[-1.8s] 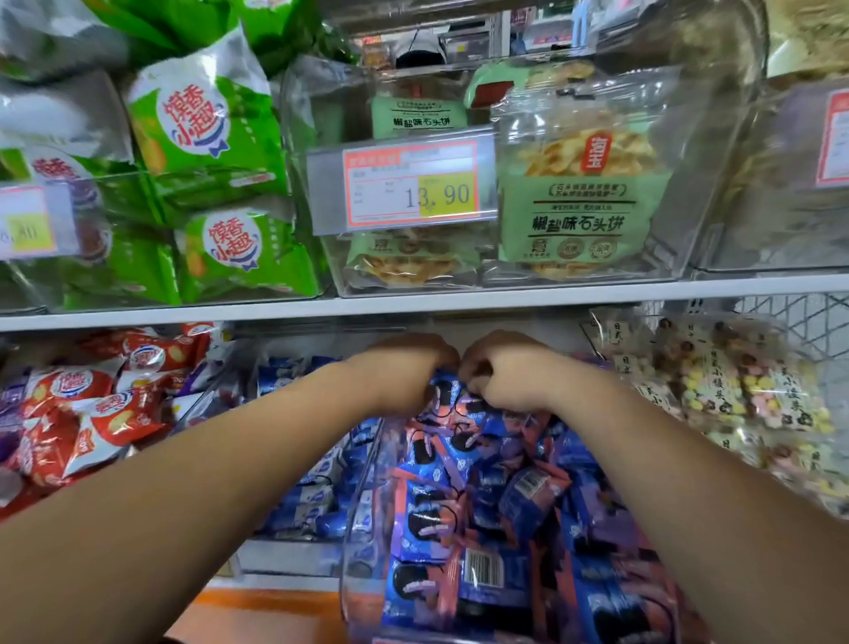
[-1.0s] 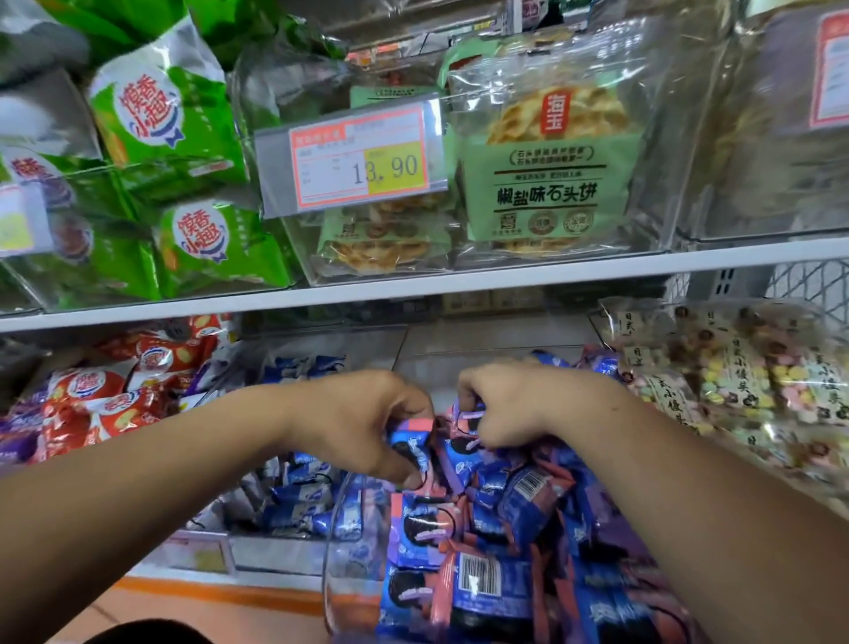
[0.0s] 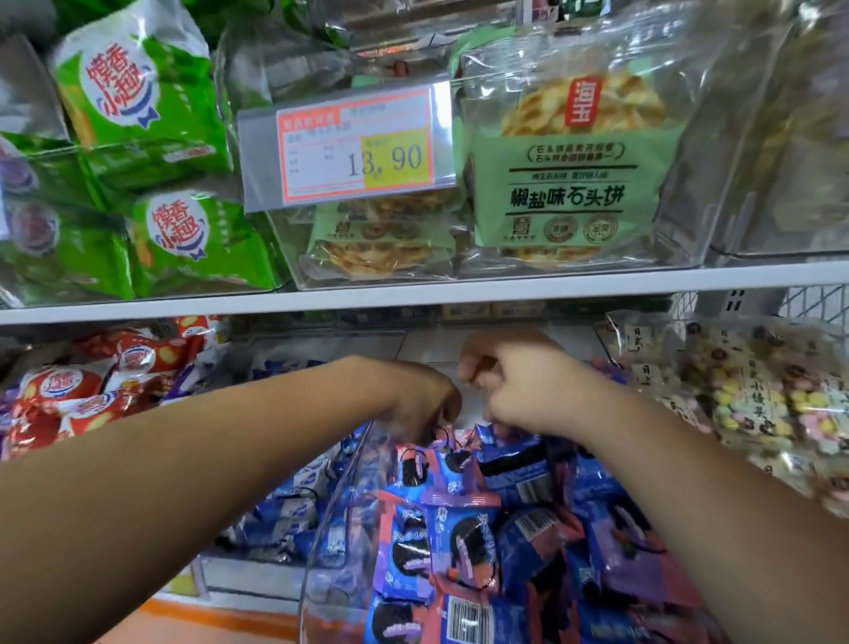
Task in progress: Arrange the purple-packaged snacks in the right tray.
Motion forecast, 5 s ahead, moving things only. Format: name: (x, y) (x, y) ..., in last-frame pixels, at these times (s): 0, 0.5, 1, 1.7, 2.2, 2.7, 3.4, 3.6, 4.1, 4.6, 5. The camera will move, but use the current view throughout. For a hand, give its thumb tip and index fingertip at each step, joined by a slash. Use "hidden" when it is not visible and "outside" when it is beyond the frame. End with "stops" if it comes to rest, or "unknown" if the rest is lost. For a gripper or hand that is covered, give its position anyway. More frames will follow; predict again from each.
small blue-purple Oreo packet: (455, 465) (453, 469) (451, 466) (451, 467) (450, 469) (453, 470) (449, 479) (442, 477) (444, 474) (451, 471) (454, 468)
left hand: (423, 436)/(446, 426) (415, 448)/(446, 435) (417, 449)/(447, 425) (422, 461)/(449, 442) (414, 405)/(436, 398) (396, 402)/(411, 406) (398, 401)/(412, 403) (401, 401)/(412, 403) (408, 414)/(432, 405) (412, 432)/(434, 424) (434, 434)/(440, 431)
right hand: (487, 384)/(462, 382) (495, 425)/(462, 415) (503, 419)/(469, 420) (504, 416)/(468, 420) (481, 422)/(467, 423) (445, 431)/(447, 432) (435, 461)/(436, 452) (442, 456)/(434, 438) (459, 448)/(448, 455) (498, 412)/(473, 418) (496, 409)/(473, 411)

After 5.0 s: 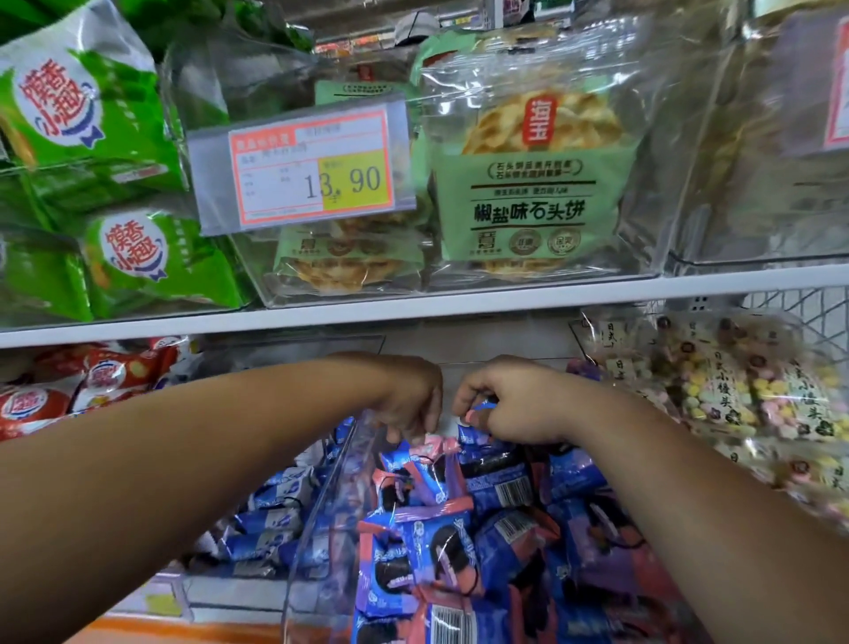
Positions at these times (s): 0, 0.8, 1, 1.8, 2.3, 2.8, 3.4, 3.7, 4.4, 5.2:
small blue-purple Oreo packet: (435, 471) (428, 475) (428, 475) (412, 461) (437, 505) (385, 525) (380, 520) stops
small blue and pink Oreo packet: (478, 420) (480, 396) (477, 395) (478, 402) (421, 409) (417, 435) (407, 444) hidden hidden hidden
left hand: (415, 437)/(421, 434) (443, 407)/(436, 445) (458, 379)/(440, 451) (443, 457)/(434, 471) (432, 519)/(426, 480) (367, 517)/(413, 497) (390, 420)/(409, 434) (416, 442)/(424, 460) (405, 457)/(440, 463) (421, 441)/(433, 439)
right hand: (474, 412)/(452, 414) (492, 400)/(492, 373) (488, 403)/(490, 377) (496, 401)/(491, 378) (422, 419)/(434, 385) (437, 422)/(440, 409) (408, 488)/(429, 475) (452, 466)/(461, 477) (467, 464)/(471, 475) (470, 398)/(448, 410)

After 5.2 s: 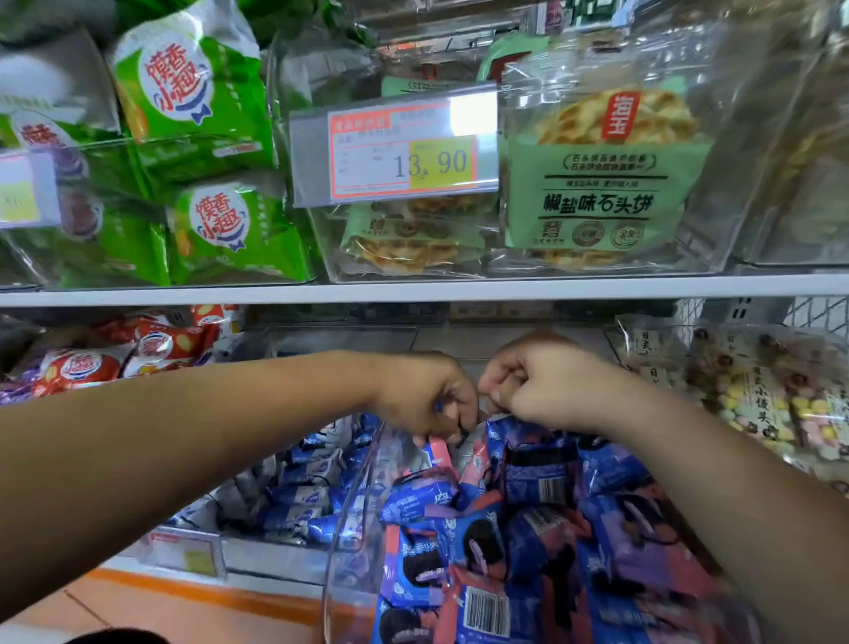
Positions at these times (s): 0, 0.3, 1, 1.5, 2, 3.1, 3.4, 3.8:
small blue-purple Oreo packet: (421, 495) (421, 495) (421, 495) (421, 495) (421, 495) (421, 495) (435, 493) (429, 420)
small blue and pink Oreo packet: hidden (455, 425) (476, 399) (463, 418) (440, 388) (430, 443) (486, 417) (530, 401)
left hand: (452, 430)/(464, 430) (440, 421)/(472, 388) (428, 394)/(445, 390) (421, 386)/(442, 377) (435, 376)/(420, 373) (415, 405)/(410, 413) (432, 512)/(424, 477) (426, 424)/(427, 423)
right hand: (505, 390)/(483, 401) (478, 416)/(469, 402) (485, 400)/(484, 382) (476, 415)/(476, 400) (450, 372)/(463, 351) (443, 440)/(435, 428) (479, 439)/(510, 413) (541, 404)/(536, 383)

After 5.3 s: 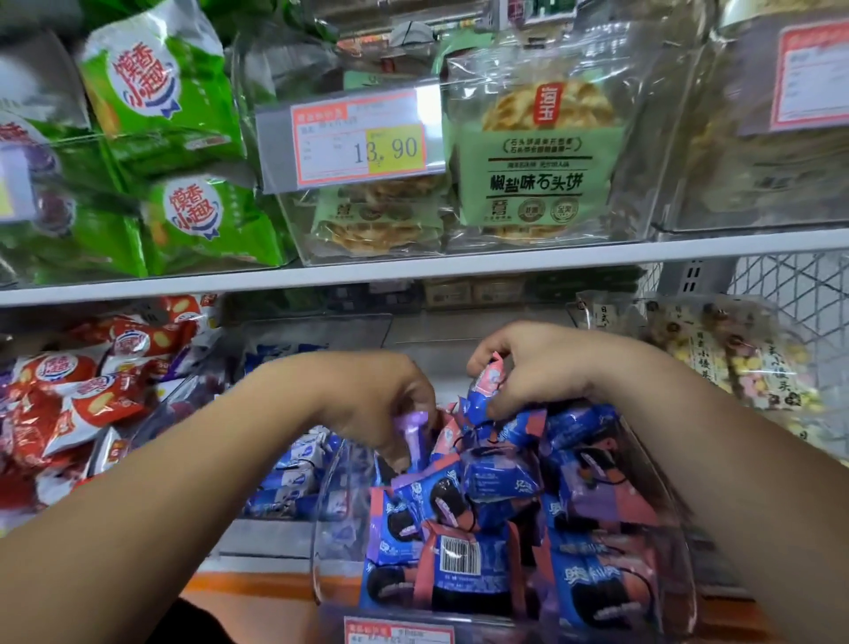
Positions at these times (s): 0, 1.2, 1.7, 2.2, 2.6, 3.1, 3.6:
small blue-purple Oreo packet: (414, 436) (397, 376) (408, 382) (395, 363) (434, 380) (461, 375) (472, 386)
small blue and pink Oreo packet: (484, 389) (457, 379) (469, 375) (461, 373) (456, 358) (474, 353) (482, 361)
left hand: (405, 467)/(417, 437) (388, 381)/(407, 354) (388, 400)/(411, 332) (382, 389)/(404, 340) (425, 399)/(416, 369) (414, 369)/(421, 369) (430, 437)/(445, 439)
right hand: (487, 413)/(471, 379) (444, 371)/(465, 380) (457, 344)/(473, 358) (456, 353)/(466, 362) (437, 336)/(453, 365) (464, 397)/(473, 364) (475, 398)/(478, 353)

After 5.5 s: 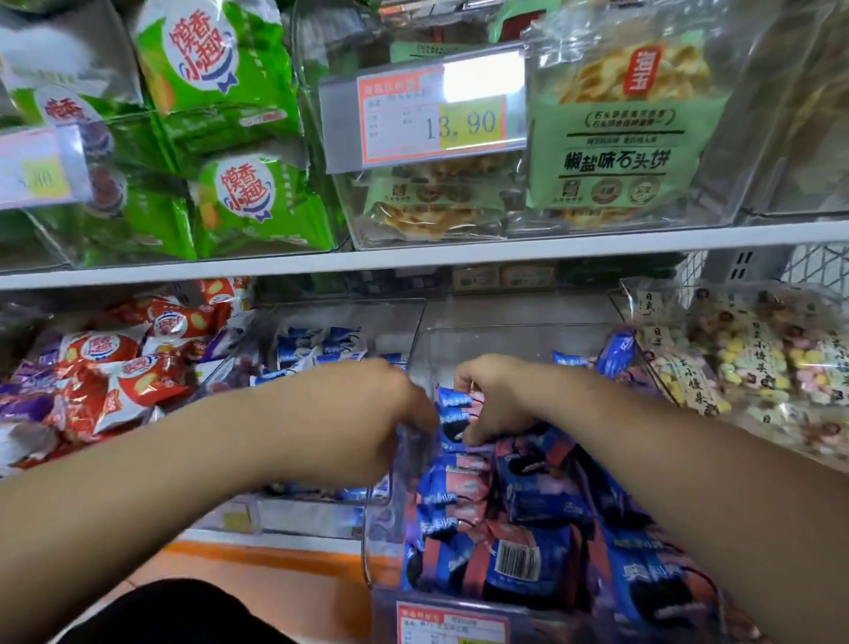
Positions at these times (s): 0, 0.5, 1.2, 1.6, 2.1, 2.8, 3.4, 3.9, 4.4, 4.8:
blue Oreo packet with pink and purple ends: hidden hidden (457, 424) (404, 369) (408, 362) (495, 360) (505, 372) stops
left hand: (375, 437)/(434, 445) (419, 403)/(440, 403) (462, 438)/(429, 439) (410, 361)/(407, 368) (418, 356)/(415, 362) (458, 350)/(437, 333) (454, 463)/(467, 456) (451, 430)/(466, 438) (456, 449)/(457, 406) (458, 450)/(462, 426)
right hand: (465, 442)/(467, 398) (460, 454)/(462, 417) (487, 431)/(484, 444) (443, 498)/(464, 483) (445, 453)/(477, 445) (483, 381)/(500, 355) (495, 387)/(510, 366) (494, 388)/(510, 366) (496, 383)/(512, 363) (506, 384)/(524, 363)

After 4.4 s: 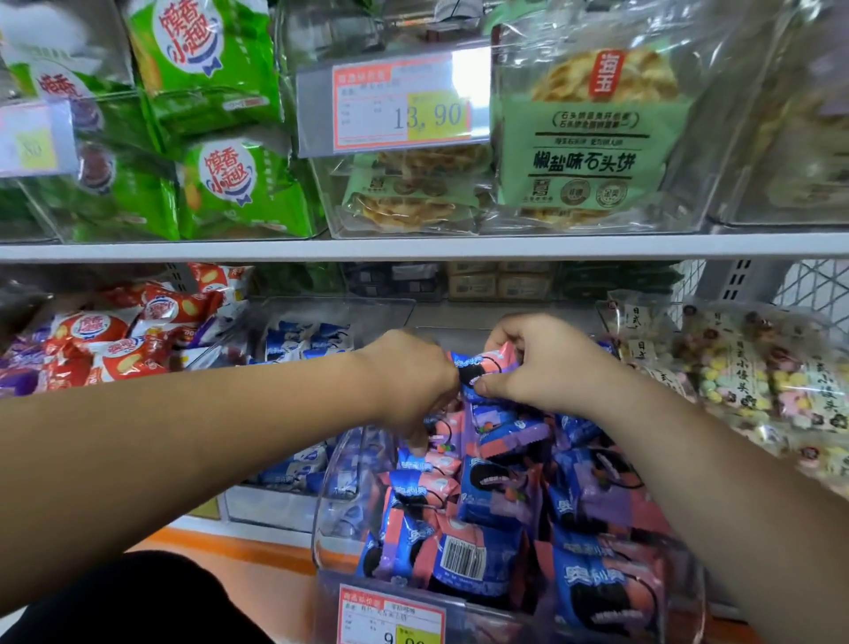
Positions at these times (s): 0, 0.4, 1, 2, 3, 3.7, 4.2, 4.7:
blue Oreo packet with pink and purple ends: (484, 370) (490, 371) (489, 372) (391, 383) (403, 432) hidden hidden hidden
blue Oreo packet with barcode: (474, 560) (474, 560) (474, 560) (437, 514) hidden hidden hidden hidden
left hand: (431, 448)/(436, 405) (433, 449)/(439, 426) (432, 432)/(424, 418) (401, 407)/(404, 377) (412, 452)/(421, 442) (400, 459)/(414, 470) (390, 466)/(435, 497) (416, 545)/(439, 509)
right hand: (474, 384)/(491, 364) (484, 386)/(503, 366) (479, 387)/(500, 366) (403, 503)/(442, 486) (434, 521)/(438, 497) (434, 463)/(437, 455) (451, 489)/(442, 445) (454, 495)/(449, 448)

